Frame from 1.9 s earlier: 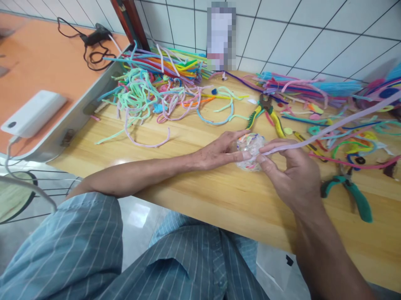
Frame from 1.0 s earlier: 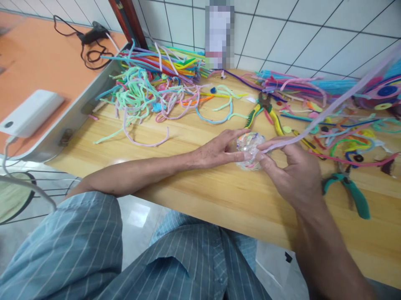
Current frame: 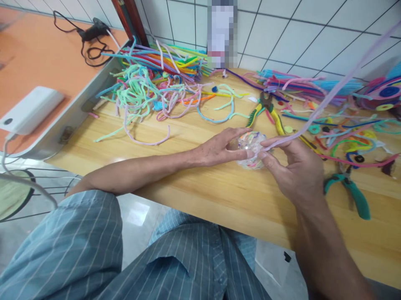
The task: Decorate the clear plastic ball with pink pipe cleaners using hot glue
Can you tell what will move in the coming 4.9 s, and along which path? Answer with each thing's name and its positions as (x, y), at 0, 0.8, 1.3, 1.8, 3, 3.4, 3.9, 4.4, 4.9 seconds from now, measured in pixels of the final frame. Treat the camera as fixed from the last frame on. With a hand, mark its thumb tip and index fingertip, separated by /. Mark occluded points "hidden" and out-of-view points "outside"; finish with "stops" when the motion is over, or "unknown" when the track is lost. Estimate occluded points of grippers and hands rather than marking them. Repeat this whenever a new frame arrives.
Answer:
long pale pink pipe cleaner: (327, 99) (324, 90) (290, 86) (290, 77) (246, 106) (249, 106) (250, 105) (290, 62) (290, 72)
left hand: (252, 155)/(254, 131) (253, 156)/(255, 132) (252, 160)/(263, 132) (250, 164)/(262, 135) (249, 163)/(259, 132) (250, 161)/(259, 131) (254, 163)/(259, 132) (253, 168)/(260, 133) (253, 168)/(259, 133)
right hand: (260, 151)/(260, 146) (258, 152)/(261, 149) (257, 151)/(259, 145) (257, 149)/(260, 144) (255, 152)/(260, 148) (254, 150)/(260, 146) (258, 149)/(259, 142) (254, 147)/(260, 146) (252, 144)/(256, 142)

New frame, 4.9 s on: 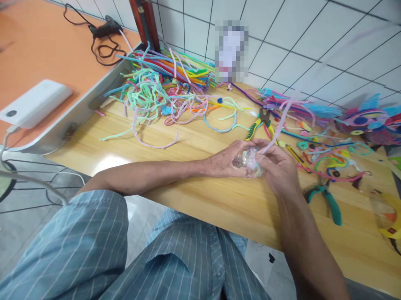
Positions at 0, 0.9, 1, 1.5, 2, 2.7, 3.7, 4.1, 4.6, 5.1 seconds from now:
clear plastic ball with sequins: (249, 162) (252, 163) (252, 162) (251, 162) (251, 162) (250, 163) (249, 164) (251, 167) stops
long pale pink pipe cleaner: (290, 102) (316, 114) (317, 111) (294, 98) (299, 100) (300, 101) (280, 105) (282, 111) (302, 109) (318, 127)
left hand: (253, 178)/(259, 147) (256, 178)/(264, 150) (257, 179)/(265, 151) (256, 178)/(269, 151) (254, 176)/(266, 148) (249, 177)/(264, 150) (251, 179)/(261, 147) (251, 186)/(264, 155) (258, 184)/(259, 153) (256, 188)/(264, 159)
right hand: (254, 156)/(257, 154) (264, 161)/(265, 158) (264, 162)/(266, 159) (259, 156)/(260, 152) (262, 154)/(262, 148) (259, 153)/(261, 152) (255, 157)/(258, 156) (258, 158)/(261, 159) (259, 158)/(260, 158) (261, 160)/(258, 154)

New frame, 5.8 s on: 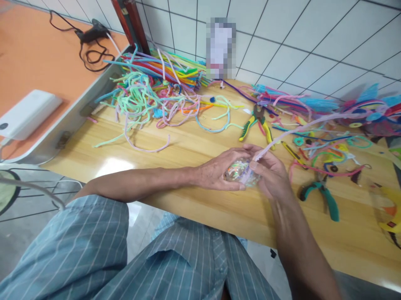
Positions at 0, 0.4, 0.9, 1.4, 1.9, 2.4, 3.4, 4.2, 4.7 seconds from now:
long pale pink pipe cleaner: (304, 127) (310, 126) (289, 130) (298, 129) (296, 130) (284, 126) (289, 131) (291, 139) (284, 137)
left hand: (244, 194)/(255, 159) (251, 184)/(251, 161) (250, 192)/(255, 162) (247, 190)/(255, 161) (246, 189)/(254, 161) (247, 191)/(253, 161) (248, 181)/(253, 161) (246, 192)/(252, 164) (252, 184)/(249, 167)
right hand: (248, 162)/(248, 152) (247, 166)/(247, 156) (255, 165)/(255, 164) (253, 163)/(253, 162) (251, 161)/(252, 158) (248, 161)/(246, 155) (248, 161)/(250, 160) (247, 164)/(251, 161) (250, 165)/(251, 163)

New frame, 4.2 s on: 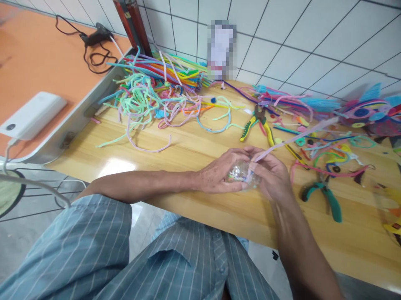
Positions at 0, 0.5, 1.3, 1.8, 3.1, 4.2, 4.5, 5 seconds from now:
clear plastic ball with sequins: (242, 174) (244, 175) (246, 173) (249, 174) (235, 165) stops
long pale pink pipe cleaner: (292, 139) (285, 137) (301, 147) (271, 131) (241, 106) (239, 107) (237, 110) (233, 111)
left hand: (247, 191)/(253, 164) (253, 184)/(250, 167) (248, 192)/(259, 164) (250, 181)/(252, 157) (249, 150)/(239, 151) (245, 147)/(237, 148) stops
right hand: (247, 164)/(252, 161) (250, 164)/(252, 163) (260, 164)/(261, 164) (262, 161)/(259, 152) (240, 164)/(239, 146) (239, 166)/(238, 145) (238, 166)/(237, 146) (237, 170)/(237, 146)

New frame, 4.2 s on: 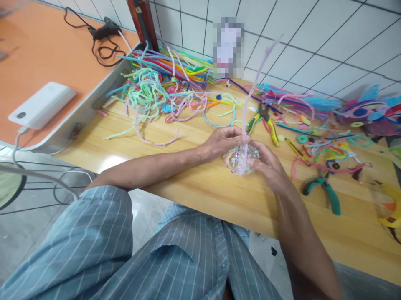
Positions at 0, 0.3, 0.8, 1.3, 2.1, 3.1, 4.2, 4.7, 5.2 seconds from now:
long pale pink pipe cleaner: (247, 102) (245, 104) (241, 105) (246, 108) (248, 112) (247, 117) (244, 121) (244, 123) (244, 126)
left hand: (254, 138)/(244, 142) (252, 139)/(244, 143) (252, 138)/(241, 142) (253, 142)/(243, 145) (251, 135)/(245, 142) (248, 140)/(241, 146) (251, 144)/(244, 148) stops
right hand: (246, 158)/(244, 140) (245, 159)/(243, 141) (243, 162)/(243, 140) (240, 166)/(242, 144) (237, 169)/(247, 143) (235, 172)/(245, 143) (233, 171)/(247, 150) (234, 171)/(248, 150) (237, 170)/(248, 148)

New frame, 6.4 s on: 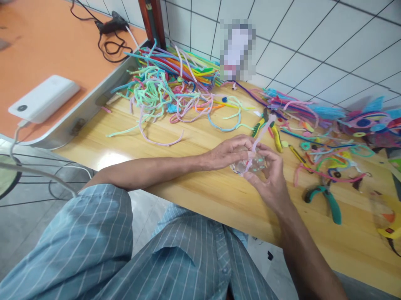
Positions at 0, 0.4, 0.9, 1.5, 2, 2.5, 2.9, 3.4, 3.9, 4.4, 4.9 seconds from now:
left hand: (258, 156)/(252, 156) (259, 152)/(249, 155) (258, 148)/(249, 152) (256, 148)/(248, 152) (257, 150)/(248, 152) stops

